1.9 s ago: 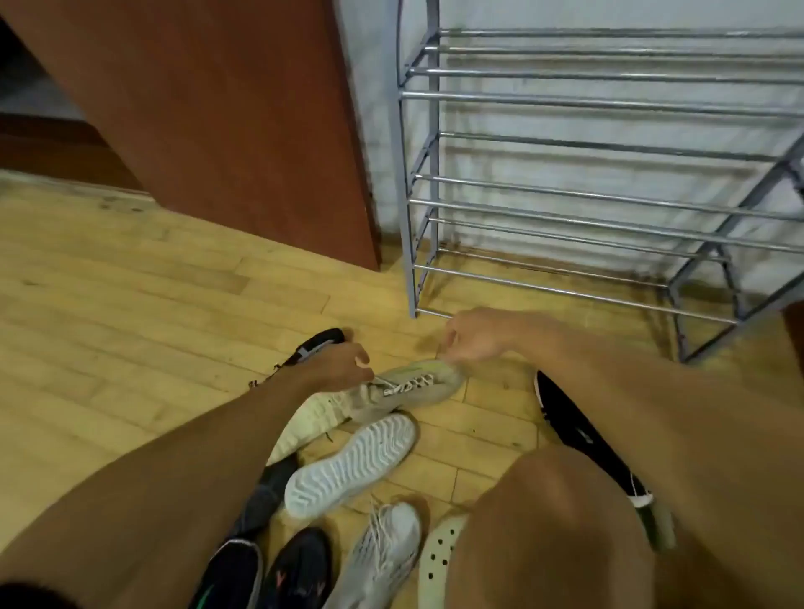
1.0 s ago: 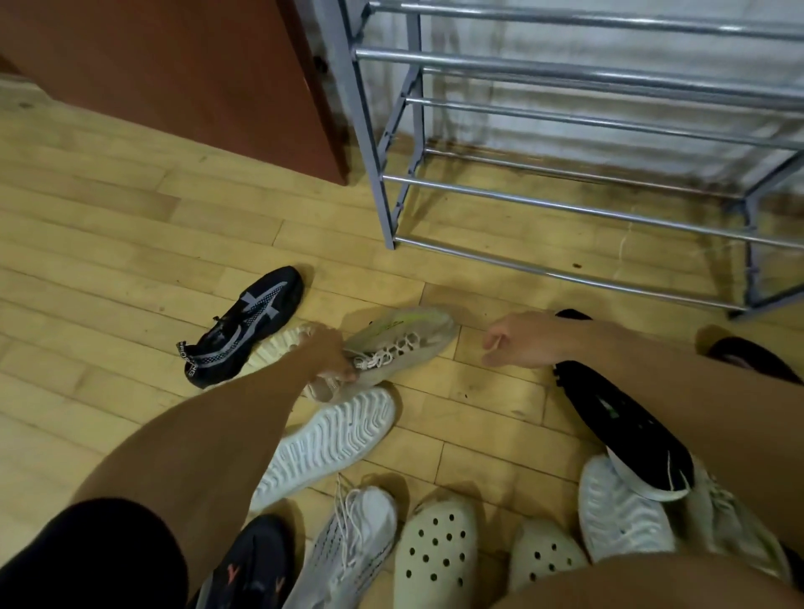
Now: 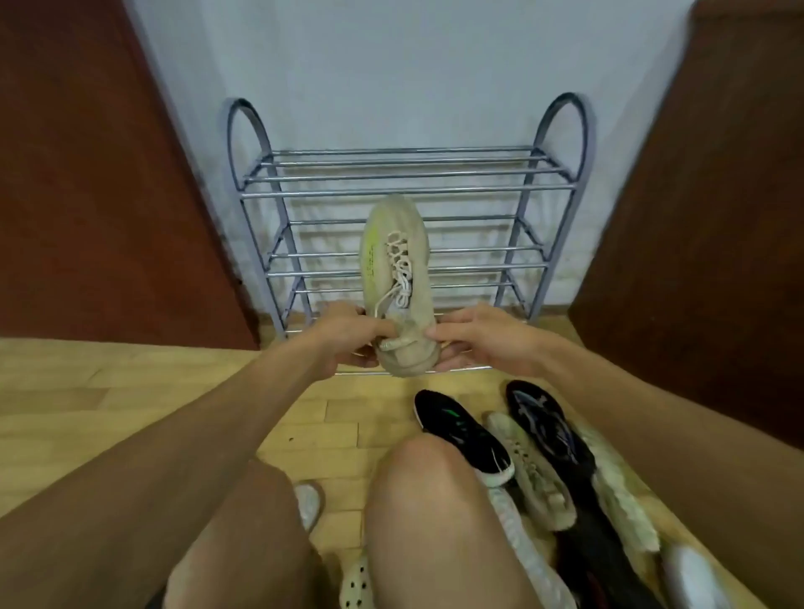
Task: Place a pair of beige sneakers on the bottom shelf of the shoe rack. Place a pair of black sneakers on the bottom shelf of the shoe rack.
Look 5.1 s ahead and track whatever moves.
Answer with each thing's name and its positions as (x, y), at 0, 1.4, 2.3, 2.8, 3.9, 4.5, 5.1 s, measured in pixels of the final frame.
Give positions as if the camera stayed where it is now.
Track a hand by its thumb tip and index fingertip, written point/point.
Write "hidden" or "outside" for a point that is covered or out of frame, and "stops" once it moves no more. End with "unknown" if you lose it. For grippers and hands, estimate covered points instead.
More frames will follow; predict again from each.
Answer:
beige lace-up sneaker: (398, 284) (478, 446) (467, 393) (457, 343) stops
beige lace-up sneaker: (533, 467) (532, 479) (515, 385) (489, 341) (492, 347) stops
black sneaker with green stripes: (465, 436) (465, 436) (465, 436) (465, 436) (465, 436) (468, 430) (416, 312)
left hand: (400, 337)/(396, 334) (485, 482)/(469, 469) (482, 415)/(460, 412) (461, 359)/(448, 357) (464, 409)/(457, 413) (458, 444)/(453, 453) (430, 326)/(409, 339)
right hand: (424, 334)/(414, 338) (543, 517)/(556, 516) (533, 416)/(537, 413) (496, 366)/(500, 364) (506, 434)/(510, 431) (484, 462)/(492, 462) (460, 347)/(463, 346)

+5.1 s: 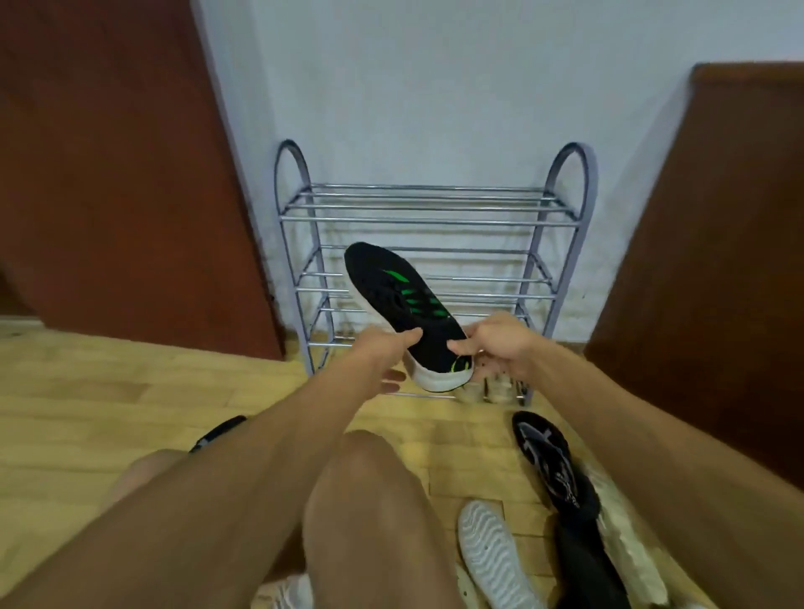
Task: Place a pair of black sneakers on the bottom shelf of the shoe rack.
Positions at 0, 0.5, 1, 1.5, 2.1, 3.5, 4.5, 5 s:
black sneaker with green stripes: (408, 314) (202, 300) (175, 487) (212, 599) outside (382, 406) (392, 366) (393, 363)
black sneaker with green stripes: hidden outside outside outside outside (320, 402) (357, 361) (358, 361)
left hand: (423, 331)/(406, 344) (191, 344)/(193, 345) (144, 529)/(151, 535) outside outside (321, 435)/(313, 437) (351, 370)/(343, 373) (284, 430)/(263, 425)
right hand: (449, 352)/(454, 354) (220, 355)/(233, 344) (180, 544)/(197, 519) outside outside (381, 431)/(390, 427) (394, 381)/(400, 383) (344, 412)/(349, 412)

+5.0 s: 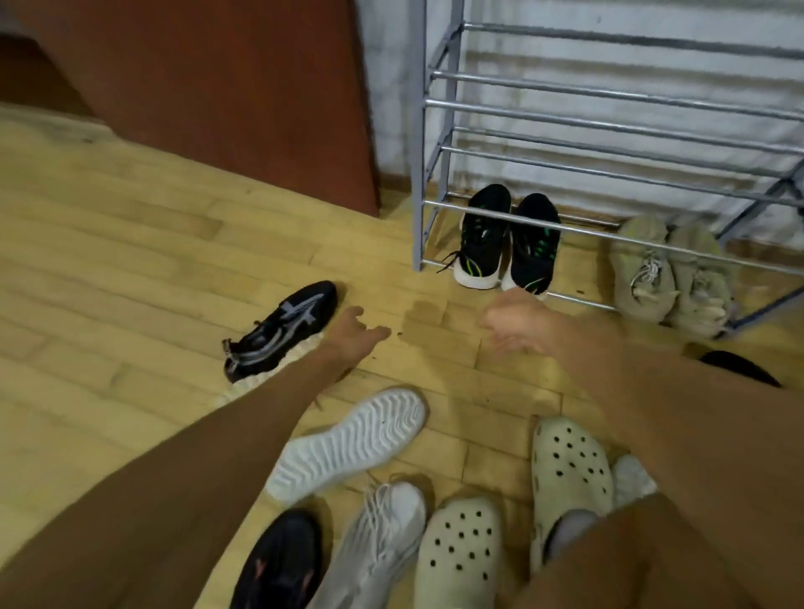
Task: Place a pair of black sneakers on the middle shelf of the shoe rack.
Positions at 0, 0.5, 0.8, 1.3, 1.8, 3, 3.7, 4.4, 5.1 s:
black sneaker with orange marks: (279, 563) (279, 563) (292, 585) (293, 601) (195, 483) outside (759, 552) (739, 589) outside
left hand: (390, 329)/(360, 312) (253, 580)/(244, 548) outside outside outside outside outside outside outside
right hand: (479, 323)/(482, 321) (320, 487)/(332, 469) (318, 544)/(329, 527) (287, 557)/(290, 541) (224, 581)/(238, 547) outside outside outside outside

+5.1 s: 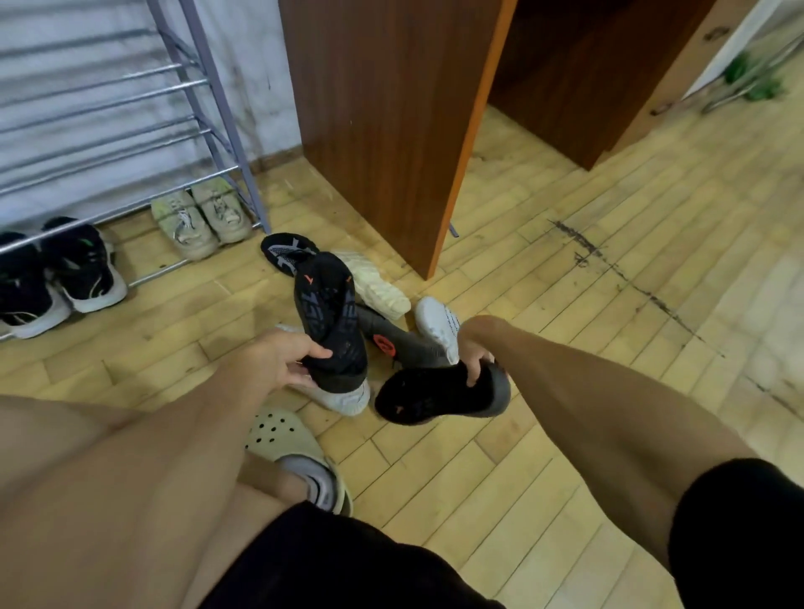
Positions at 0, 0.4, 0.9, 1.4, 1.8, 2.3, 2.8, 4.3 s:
black sneaker with orange marks: (330, 321) (277, 294) (139, 220) (134, 168) (140, 167) (134, 160) stops
black sneaker with orange marks: (442, 393) (379, 295) (220, 191) (179, 138) (182, 143) stops
black sneaker with gray pattern: (289, 252) (289, 252) (289, 252) (289, 252) (289, 252) (289, 252) (289, 252) (183, 234)
left hand: (331, 362)/(323, 353) (292, 331)/(284, 329) (138, 244)/(125, 241) (129, 176)/(117, 177) (118, 161)/(119, 170) (206, 198)/(203, 203) (318, 313)/(312, 313) (207, 238)/(212, 259)
right hand: (454, 368)/(471, 357) (424, 307)/(436, 295) (263, 219)/(273, 220) (201, 156)/(218, 162) (201, 151)/(219, 162) (280, 208)/(295, 217) (379, 303)/(385, 311) (221, 272)/(216, 263)

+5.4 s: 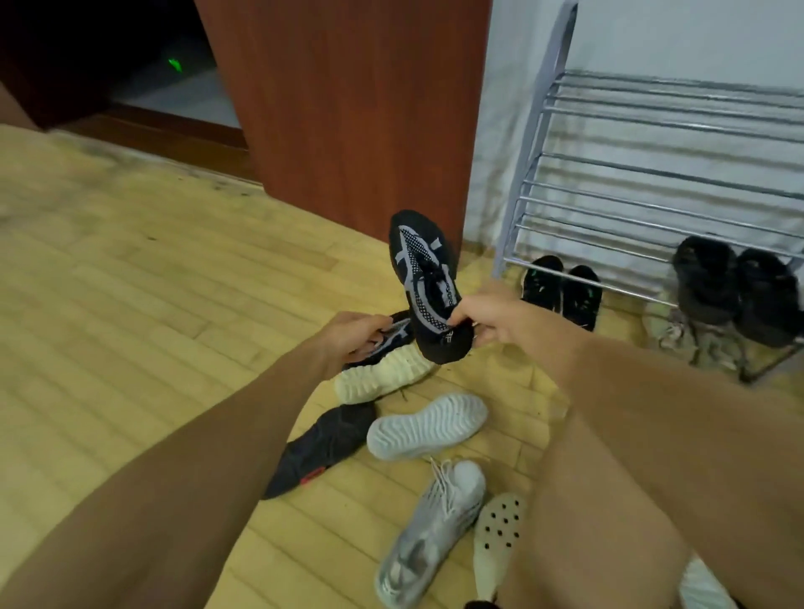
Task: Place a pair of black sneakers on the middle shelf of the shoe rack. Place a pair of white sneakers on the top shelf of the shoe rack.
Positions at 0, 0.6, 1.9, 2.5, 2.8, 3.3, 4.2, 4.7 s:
black sneaker with gray pattern: (430, 286) (432, 364) (461, 362) (584, 306) (631, 294) (625, 257) (612, 254) (612, 254)
black sneaker with gray pattern: (387, 337) (384, 335) (372, 345) (507, 301) (559, 282) (578, 244) (570, 244) (570, 244)
left hand: (394, 319)/(390, 329) (377, 341)/(372, 344) (365, 346)/(356, 344) (498, 329)/(486, 326) (553, 308)/(550, 305) (575, 253)/(571, 251) (567, 250)/(542, 258) (461, 350)/(451, 359)
right hand: (449, 325)/(452, 317) (436, 378)/(442, 375) (469, 369)/(474, 371) (596, 327)/(596, 328) (636, 311)/(642, 314) (627, 268)/(631, 272) (617, 275)/(619, 275) (516, 339)/(519, 338)

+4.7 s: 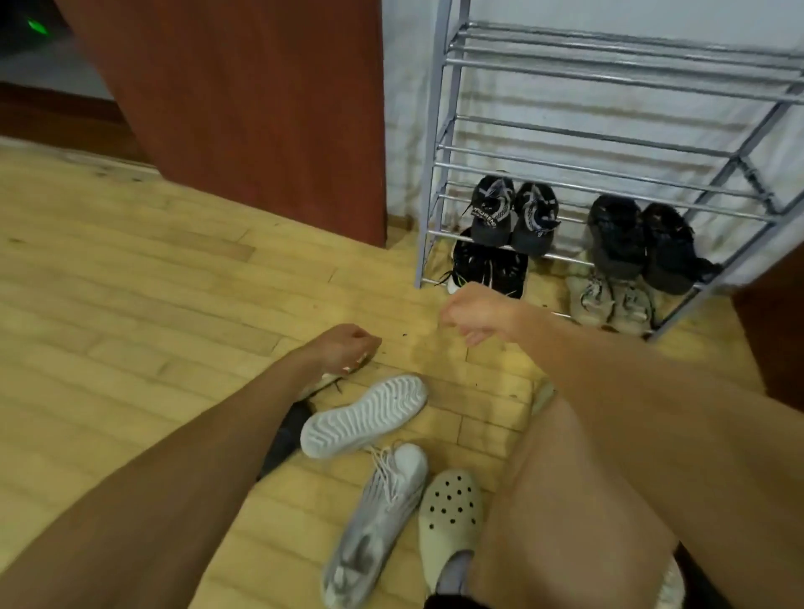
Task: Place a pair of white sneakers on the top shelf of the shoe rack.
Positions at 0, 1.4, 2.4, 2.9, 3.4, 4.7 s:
white knit sneaker: (374, 524) (382, 528) (458, 236) (750, 291) (717, 453) (775, 545)
left hand: (382, 335)/(375, 346) (351, 582)/(347, 567) (430, 300)/(431, 282) (740, 358)/(738, 352) (691, 496)/(701, 498) (758, 583)/(753, 569)
right hand: (439, 317)/(444, 315) (377, 445)/(380, 444) (477, 271)/(470, 256) outside outside/(801, 574) outside

